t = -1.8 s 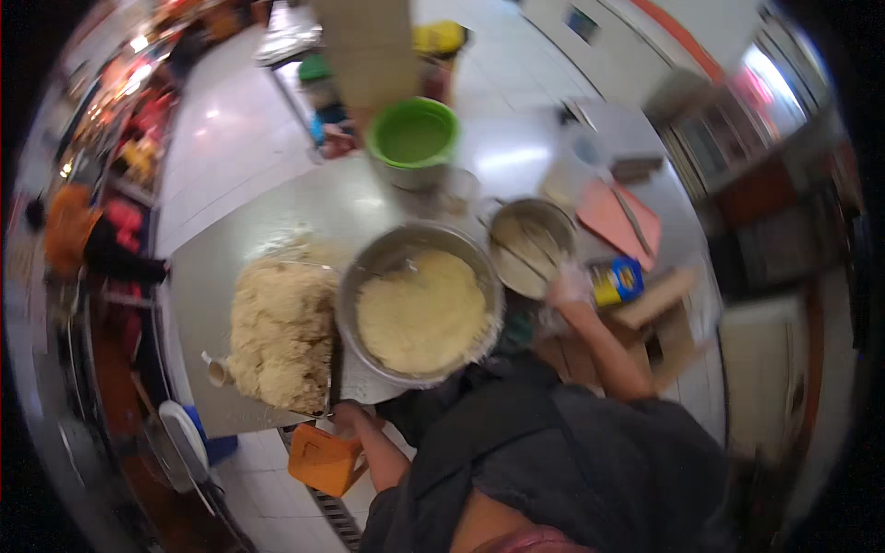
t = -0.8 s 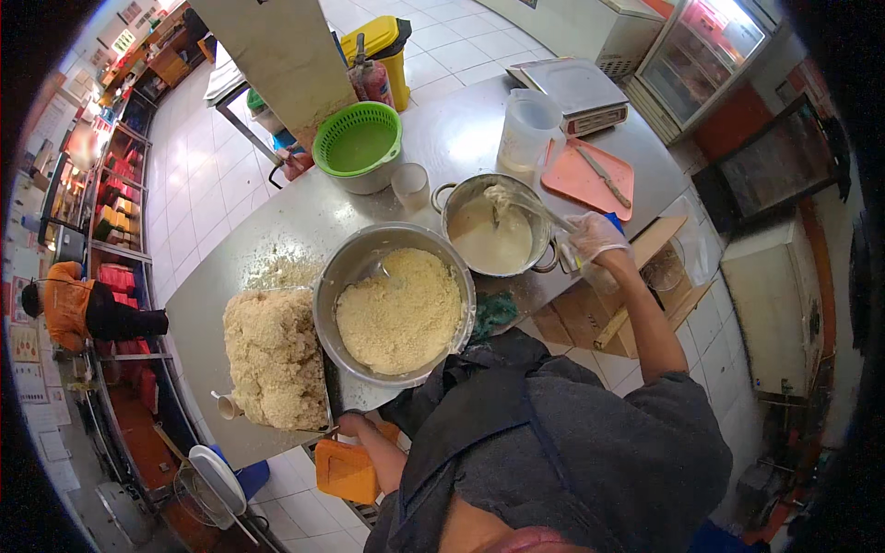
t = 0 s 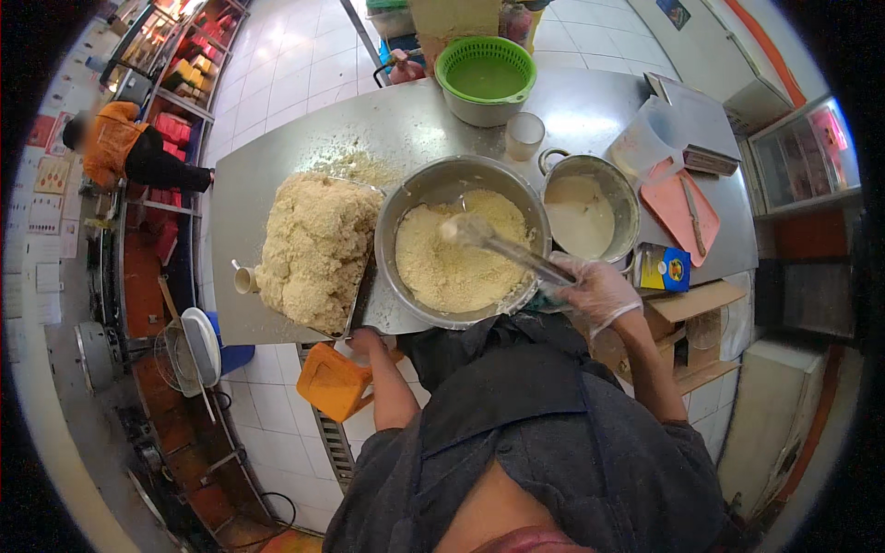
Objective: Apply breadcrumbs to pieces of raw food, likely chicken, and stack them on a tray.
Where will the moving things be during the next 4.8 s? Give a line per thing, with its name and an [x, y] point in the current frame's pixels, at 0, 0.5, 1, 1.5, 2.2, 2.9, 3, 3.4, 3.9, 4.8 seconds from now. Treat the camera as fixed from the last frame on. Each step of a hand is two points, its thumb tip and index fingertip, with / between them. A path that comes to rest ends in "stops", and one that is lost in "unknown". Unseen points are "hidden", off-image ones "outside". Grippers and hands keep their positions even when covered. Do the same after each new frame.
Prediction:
metal tongs: [514, 252] [608, 220] [570, 244] stops
battered chicken piece: [460, 229] [428, 248] [428, 248] [442, 239] [452, 245] [460, 249] [450, 249] hidden hidden [434, 255]
left hand: [352, 330]/[355, 332] [356, 337]/[359, 337] [341, 349]/[338, 352] [367, 330]/[362, 332] [367, 331]/[353, 334] [371, 326]/[367, 330] [368, 331]/[366, 335] [359, 332]/[356, 334] [366, 320]/[359, 322] [367, 327]/[359, 331]
right hand: [566, 289]/[559, 262] [641, 242]/[651, 236] [462, 283]/[483, 265] [459, 252]/[471, 247] [426, 227]/[439, 206] [481, 248]/[482, 241] [478, 248]/[482, 235] [497, 305]/[509, 286] [447, 219]/[473, 216] [473, 257]/[457, 231]

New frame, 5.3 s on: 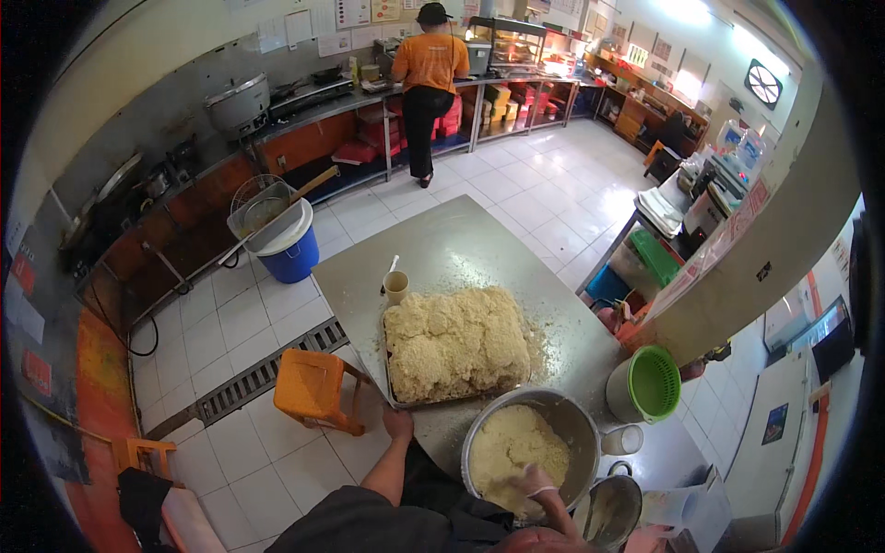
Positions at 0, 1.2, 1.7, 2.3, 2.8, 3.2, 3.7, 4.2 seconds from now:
battered chicken piece: hidden [571, 451] [550, 441] [530, 346] [512, 316] hidden hidden hidden
left hand: [398, 409]/[386, 399] [398, 400]/[389, 396] [398, 409]/[390, 399] [415, 411]/[409, 404] [397, 409]/[391, 402] [401, 407]/[395, 399] [386, 391]/[381, 388] [423, 405]/[414, 398]
right hand: [505, 480]/[515, 474] [553, 453]/[551, 447] [551, 442]/[549, 438] [521, 347]/[529, 340] [456, 329]/[474, 307] [509, 438]/[513, 430] [519, 448]/[525, 443] [540, 423]/[526, 433]

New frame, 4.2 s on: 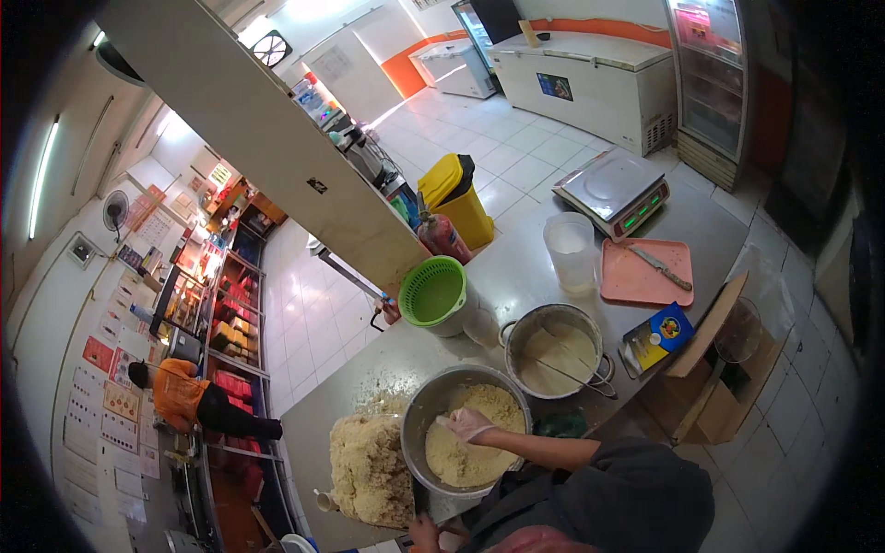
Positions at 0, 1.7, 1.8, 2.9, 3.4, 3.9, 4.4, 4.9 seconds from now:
left hand: [420, 510]/[417, 513] [448, 470]/[449, 455] [436, 464]/[454, 447] [659, 463]/[651, 460] [755, 462]/[747, 466] unknown
right hand: [436, 423]/[452, 429] [455, 480]/[453, 463] [465, 462]/[467, 452] [700, 527]/[697, 527] [715, 548]/[717, 542] [668, 533]/[668, 535] [642, 500]/[635, 510] [613, 544]/[613, 537]

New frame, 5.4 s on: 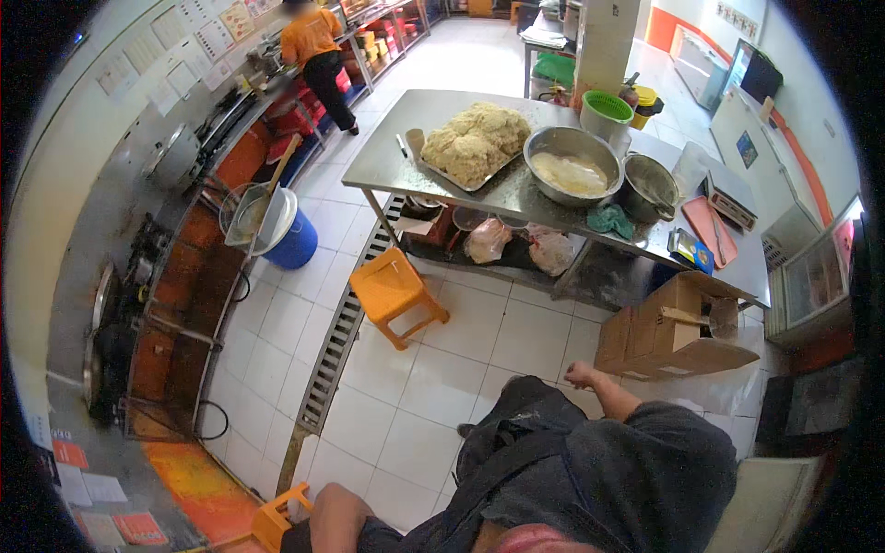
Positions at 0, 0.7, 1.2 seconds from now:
left hand: [356, 522]/[350, 524] [445, 158]/[433, 167] [582, 150]/[581, 151]
right hand: [568, 379]/[570, 381] [585, 339]/[585, 339] [558, 296]/[561, 303]

